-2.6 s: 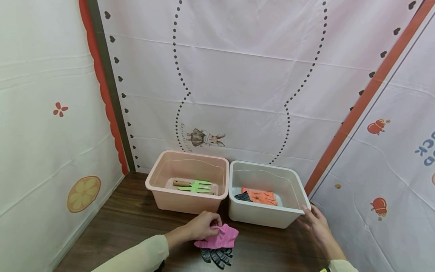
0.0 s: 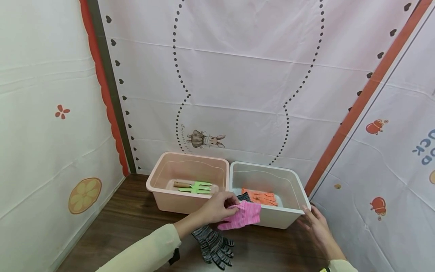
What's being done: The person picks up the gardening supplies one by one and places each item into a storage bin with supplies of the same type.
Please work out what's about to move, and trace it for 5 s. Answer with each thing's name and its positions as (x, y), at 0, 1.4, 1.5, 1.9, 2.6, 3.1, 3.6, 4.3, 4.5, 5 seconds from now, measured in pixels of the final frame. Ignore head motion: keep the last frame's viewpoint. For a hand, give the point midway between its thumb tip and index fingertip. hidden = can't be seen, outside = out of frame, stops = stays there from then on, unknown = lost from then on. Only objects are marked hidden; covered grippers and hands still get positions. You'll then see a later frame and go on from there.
pink glove: (243, 215) (251, 188) (252, 187) (254, 182) (255, 178) (256, 180) (258, 186) (263, 190) (263, 191) (265, 194)
left hand: (236, 210) (243, 184) (244, 182) (245, 177) (246, 174) (248, 177) (250, 182) (254, 187) (255, 188) (255, 191)

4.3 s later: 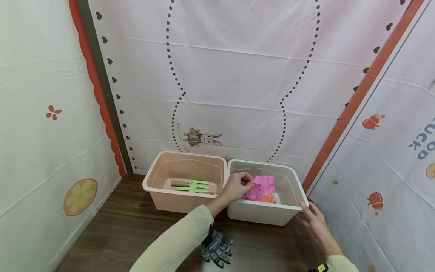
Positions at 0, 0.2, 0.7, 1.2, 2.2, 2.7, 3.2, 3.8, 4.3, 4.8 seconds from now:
left hand: (252, 185) (252, 186) (252, 189) (253, 190) (254, 187) (256, 184) (257, 187) (245, 195) (239, 198) (234, 207)

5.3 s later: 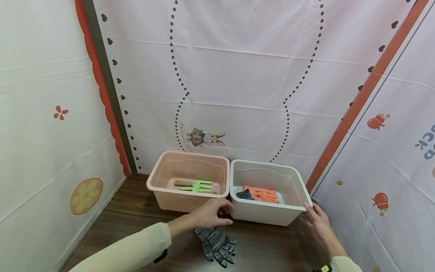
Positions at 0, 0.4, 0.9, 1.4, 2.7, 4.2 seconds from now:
left hand: (231, 217) (225, 222) (219, 232) (214, 236) (216, 245) (216, 243)

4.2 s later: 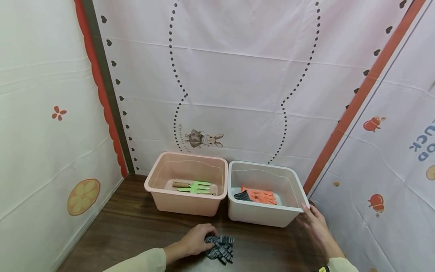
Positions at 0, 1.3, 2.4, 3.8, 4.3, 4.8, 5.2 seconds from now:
black and grey striped glove: (220, 248) (229, 237) (235, 230) (238, 211) (238, 204) (240, 195) (241, 190)
left hand: (214, 244) (222, 233) (227, 225) (229, 209) (229, 202) (230, 193) (232, 188)

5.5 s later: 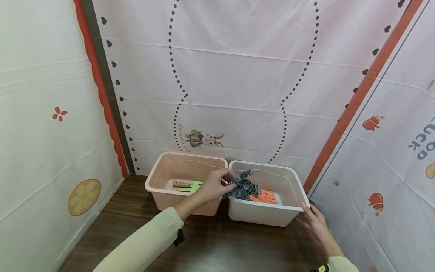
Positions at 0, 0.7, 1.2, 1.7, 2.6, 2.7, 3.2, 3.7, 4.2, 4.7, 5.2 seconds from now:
black and grey striped glove: (243, 187) (249, 177) (251, 176) (252, 176) (253, 186) (253, 187) (254, 191) (255, 193) (255, 192) (255, 193) hidden
left hand: (234, 183) (240, 175) (241, 175) (242, 175) (244, 185) (244, 186) (245, 189) (246, 191) stops

